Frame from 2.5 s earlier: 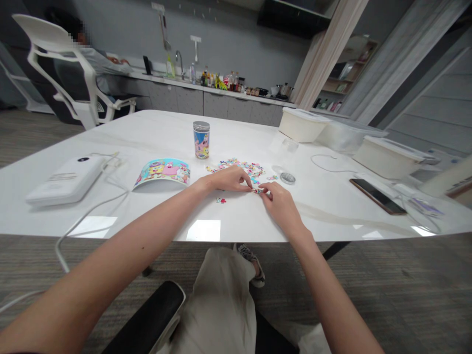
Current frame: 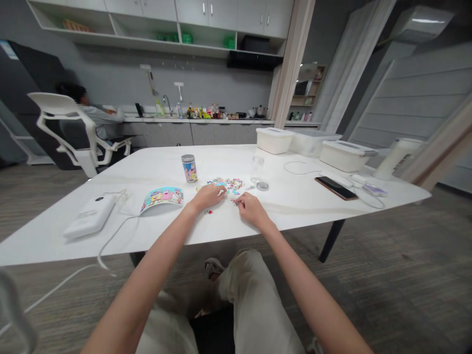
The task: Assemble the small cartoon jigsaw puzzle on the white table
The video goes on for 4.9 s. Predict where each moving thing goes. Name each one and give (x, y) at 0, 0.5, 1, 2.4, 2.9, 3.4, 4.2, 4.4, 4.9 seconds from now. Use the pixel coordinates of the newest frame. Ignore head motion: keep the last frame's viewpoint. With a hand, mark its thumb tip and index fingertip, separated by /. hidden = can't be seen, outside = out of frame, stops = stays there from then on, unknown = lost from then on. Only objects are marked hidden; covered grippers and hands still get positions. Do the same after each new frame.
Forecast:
left hand: (224, 193)/(225, 192) (233, 208)/(236, 200) (235, 212)/(239, 209) (214, 201)/(215, 193) (217, 198)/(222, 195) (217, 197)/(221, 194) (231, 204)/(230, 203) (232, 205)/(232, 205) (235, 210)/(238, 211)
right hand: (241, 203)/(235, 203) (246, 203)/(237, 197) (255, 198)/(247, 194) (248, 204)/(240, 209) (249, 204)/(240, 208) (249, 204)/(241, 208) (248, 203)/(240, 206) (247, 202)/(238, 201) (244, 204)/(238, 204)

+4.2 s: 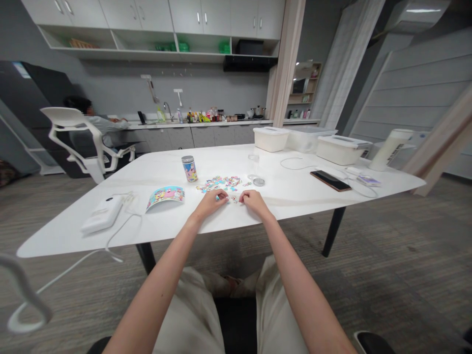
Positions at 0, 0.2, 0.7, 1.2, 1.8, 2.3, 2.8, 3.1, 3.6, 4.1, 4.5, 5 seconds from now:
left hand: (228, 200)/(228, 199) (229, 201)/(229, 201) (232, 205)/(236, 206) (230, 205)/(235, 206) (229, 206)/(235, 206) (229, 206)/(235, 206) (229, 205)/(233, 207) (229, 205)/(233, 206) (230, 203)/(230, 201) (230, 204)/(230, 204) (229, 207)/(229, 207) (220, 199)/(222, 196)

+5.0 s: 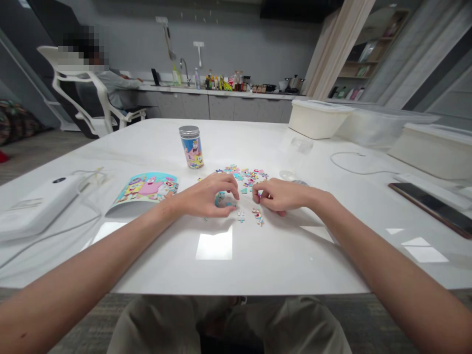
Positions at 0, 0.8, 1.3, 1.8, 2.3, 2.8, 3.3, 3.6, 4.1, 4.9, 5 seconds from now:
white and blue puzzle piece: (240, 217) (243, 218) (242, 221) (248, 229) (252, 233) (254, 234) (252, 234) (250, 233) (250, 234) (257, 235) (258, 236)
left hand: (234, 210)/(237, 204) (239, 213)/(242, 215) (239, 214)/(244, 216) (244, 223)/(248, 224) (246, 227)/(252, 229) (248, 227)/(252, 229) (247, 226)/(249, 228) (245, 225)/(247, 228) (245, 225)/(245, 229) (250, 228)/(250, 232) (250, 227)/(250, 231)
right hand: (267, 205)/(256, 206) (267, 215)/(260, 212) (265, 222)/(254, 210) (263, 223)/(253, 214) stops

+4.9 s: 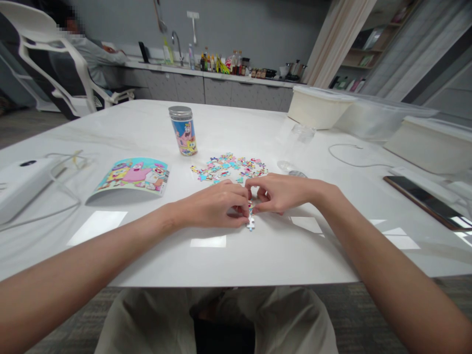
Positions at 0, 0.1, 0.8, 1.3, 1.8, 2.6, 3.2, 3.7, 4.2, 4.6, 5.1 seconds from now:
white and blue puzzle piece: (251, 225) (252, 226) (252, 224) (249, 224) (241, 230) (241, 225) stops
left hand: (245, 218)/(245, 222) (245, 217)/(245, 221) (245, 227)/(247, 222) (241, 227)/(243, 233) (236, 230)/(236, 227) (238, 228)/(237, 225) (223, 178)/(221, 183) (205, 162)/(204, 165) (195, 163)/(194, 163) (199, 170)/(202, 168) (203, 172)/(206, 172)
right hand: (255, 212)/(251, 203) (255, 212)/(252, 203) (256, 213)/(252, 204) (256, 213)/(251, 203) (255, 211)/(250, 203) (258, 192)/(256, 192) (275, 170)/(272, 174) (283, 179)/(281, 181) (274, 171)/(269, 175) (267, 173)/(255, 171) (267, 173)/(249, 169)

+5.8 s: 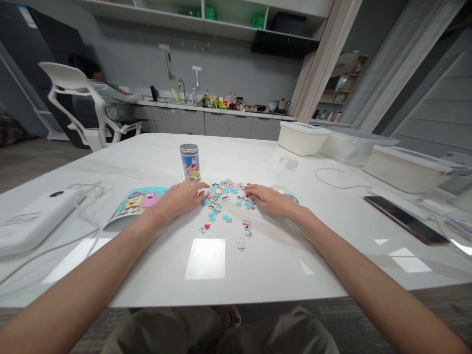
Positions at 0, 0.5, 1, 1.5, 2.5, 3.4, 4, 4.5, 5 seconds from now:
peach and white puzzle piece: hidden hidden hidden hidden hidden (241, 218) (252, 239) (255, 243) (256, 249)
left hand: (204, 193)/(206, 191) (219, 196)/(218, 193) (216, 193)/(216, 192) (219, 194)/(217, 193) (220, 197)/(220, 198) (228, 201)/(226, 206) (229, 206)/(226, 208) stops
right hand: (251, 197)/(240, 193) (233, 202)/(224, 194) (235, 197)/(228, 193) (234, 200)/(226, 196) (232, 204)/(222, 200) (242, 218)/(243, 220) (254, 236)/(257, 238) (259, 245)/(259, 241) (258, 253)/(262, 246)

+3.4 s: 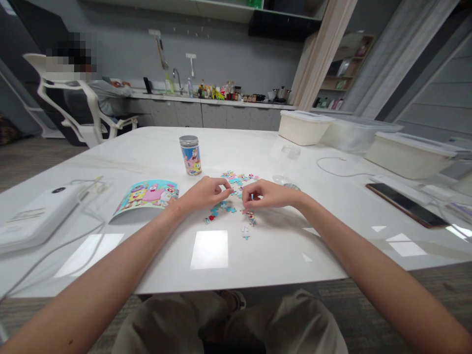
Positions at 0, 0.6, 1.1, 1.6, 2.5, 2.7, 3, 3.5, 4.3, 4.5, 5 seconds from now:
peach and white puzzle piece: (244, 208) (256, 228) (259, 232) (261, 237) (263, 241) (261, 241) (261, 239) (260, 237) (255, 229) stops
left hand: (231, 192)/(229, 197) (232, 197)/(229, 199) (232, 197)/(228, 200) (231, 197)/(228, 199) (232, 198)/(228, 200) (232, 198)/(228, 200) (232, 201)/(229, 200) (242, 219)/(251, 214) (241, 223)/(252, 222) (241, 226)/(253, 219) (243, 234)/(242, 228)
right hand: (245, 208)/(246, 210) (258, 225)/(261, 227) (263, 233)/(262, 230) (263, 241)/(266, 234) (262, 243)/(261, 239) (263, 245)/(260, 240) (264, 238)/(258, 233) (267, 240)/(264, 238) (259, 232)/(255, 229) (259, 232)/(255, 229) (261, 233)/(254, 233)

